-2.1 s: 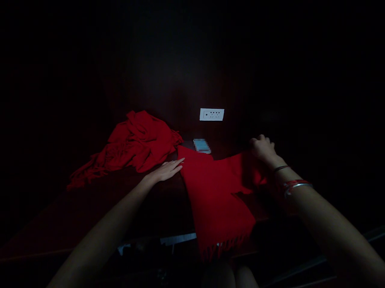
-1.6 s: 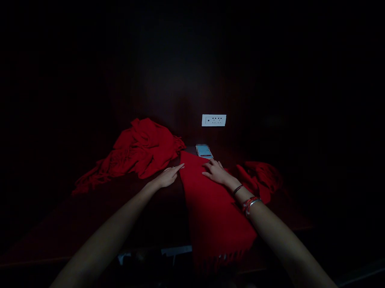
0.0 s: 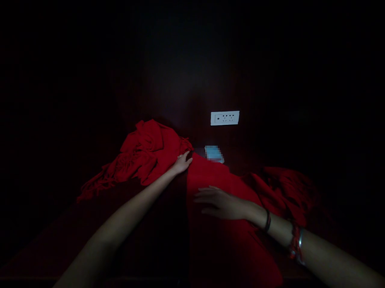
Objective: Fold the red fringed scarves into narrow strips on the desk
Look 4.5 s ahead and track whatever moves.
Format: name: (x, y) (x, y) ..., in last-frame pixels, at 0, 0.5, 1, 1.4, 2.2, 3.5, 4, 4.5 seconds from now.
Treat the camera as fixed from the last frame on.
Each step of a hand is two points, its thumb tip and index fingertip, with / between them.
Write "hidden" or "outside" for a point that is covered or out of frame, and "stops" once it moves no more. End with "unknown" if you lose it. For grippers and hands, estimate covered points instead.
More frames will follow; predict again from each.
red fringed scarf: (224, 204) (220, 206) (216, 200) (214, 199) (222, 205) (223, 202) (222, 203) (227, 210)
left hand: (193, 161)/(192, 153) (192, 184)/(190, 175) (191, 187)/(190, 183) (200, 199)/(208, 188) (199, 206)/(201, 187) (190, 189)/(198, 182) (192, 190)/(201, 183) (204, 204)/(212, 192)
right hand: (204, 208)/(193, 199) (193, 163)/(186, 162) (196, 155)/(195, 156) (196, 153)/(195, 153) (204, 181)/(201, 171) (190, 224)/(191, 224) (208, 230)/(201, 223) (247, 217)/(244, 209)

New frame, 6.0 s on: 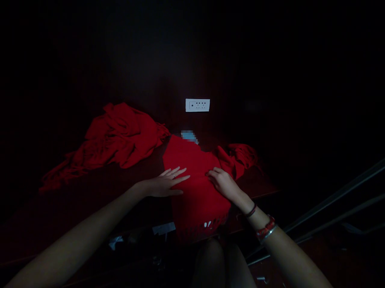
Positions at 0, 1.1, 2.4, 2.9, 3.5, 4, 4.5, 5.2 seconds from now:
left hand: (182, 192)/(189, 176) (177, 194)/(184, 169) (193, 171)/(200, 163) (191, 168)/(197, 159) (190, 164)/(195, 155) (196, 174)/(196, 158) (191, 180)/(191, 157) (192, 184)/(193, 164)
right hand: (210, 177)/(206, 177) (214, 175)/(205, 175) (209, 165)/(206, 168) (208, 168)/(210, 170) (207, 164)/(208, 168) (206, 170)/(211, 170) (211, 171)/(213, 170) (213, 175)/(212, 174)

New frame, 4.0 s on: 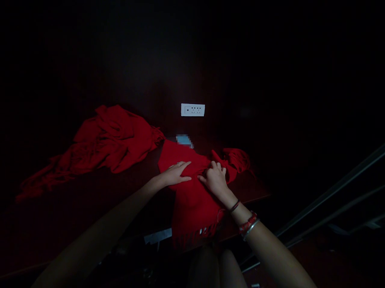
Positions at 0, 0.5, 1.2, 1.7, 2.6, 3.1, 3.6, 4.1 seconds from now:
left hand: (191, 178)/(191, 162) (185, 185)/(186, 162) (187, 189)/(188, 169) (180, 174)/(186, 171) (171, 178)/(177, 171) (165, 167)/(168, 159) (164, 162)/(165, 159) (162, 161)/(165, 159)
right hand: (201, 174)/(205, 175) (205, 175)/(208, 174) (208, 179)/(206, 178) (211, 178)/(203, 169) unknown

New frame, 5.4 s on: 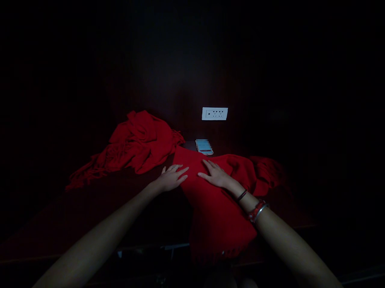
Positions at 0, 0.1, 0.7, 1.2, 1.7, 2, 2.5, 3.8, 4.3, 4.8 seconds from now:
red fringed scarf: (217, 192) (216, 191) (216, 192) (216, 193) (216, 196) (215, 195) (214, 193) (213, 200) (214, 191) (214, 186)
left hand: (186, 177)/(189, 168) (189, 181)/(187, 167) (188, 187)/(195, 173) (193, 198)/(193, 172) (195, 198)/(193, 173) (194, 197)/(193, 171) (196, 187)/(191, 171) (175, 181)/(172, 179) (179, 173)/(178, 172) (180, 171)/(177, 172)
right hand: (200, 173)/(205, 161) (199, 178)/(205, 164) (208, 172)/(208, 163) (204, 189)/(206, 172) (207, 175)/(213, 174) (211, 168)/(218, 168) (205, 165)/(211, 162) (216, 199)/(210, 198) (226, 164)/(225, 165) (241, 144)/(245, 145)

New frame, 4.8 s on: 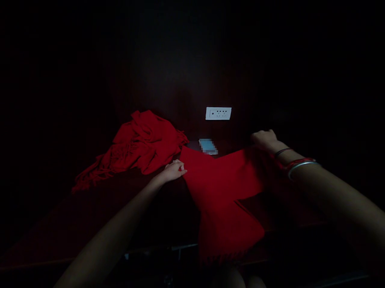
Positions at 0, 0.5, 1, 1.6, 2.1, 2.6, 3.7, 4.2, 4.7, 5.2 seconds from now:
red fringed scarf: (221, 186) (224, 193) (224, 196) (223, 196) (222, 193) (225, 194) (291, 179) (282, 176) (227, 182) (237, 179)
left hand: (186, 171)/(183, 173) (201, 191)/(198, 172) (203, 205)/(203, 179) unknown
right hand: (248, 143)/(251, 144) (217, 188)/(213, 173) unknown

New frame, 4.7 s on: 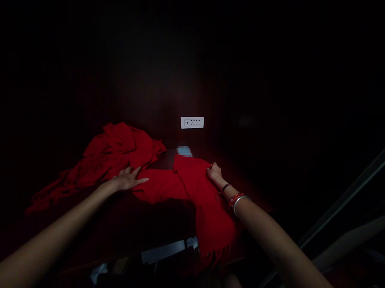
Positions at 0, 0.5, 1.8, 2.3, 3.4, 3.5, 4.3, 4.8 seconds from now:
red fringed scarf: (199, 186) (207, 181) (184, 186) (181, 186) (174, 193) (174, 193) (185, 189) (184, 193)
left hand: (148, 178)/(142, 167) (144, 190)/(147, 174) unknown
right hand: (207, 169)/(208, 167) (220, 168)/(224, 166) (191, 179)/(193, 169) (186, 185)/(191, 175) (178, 192)/(184, 180) (178, 188)/(184, 179) (204, 160)/(206, 154) (198, 186)/(202, 180)

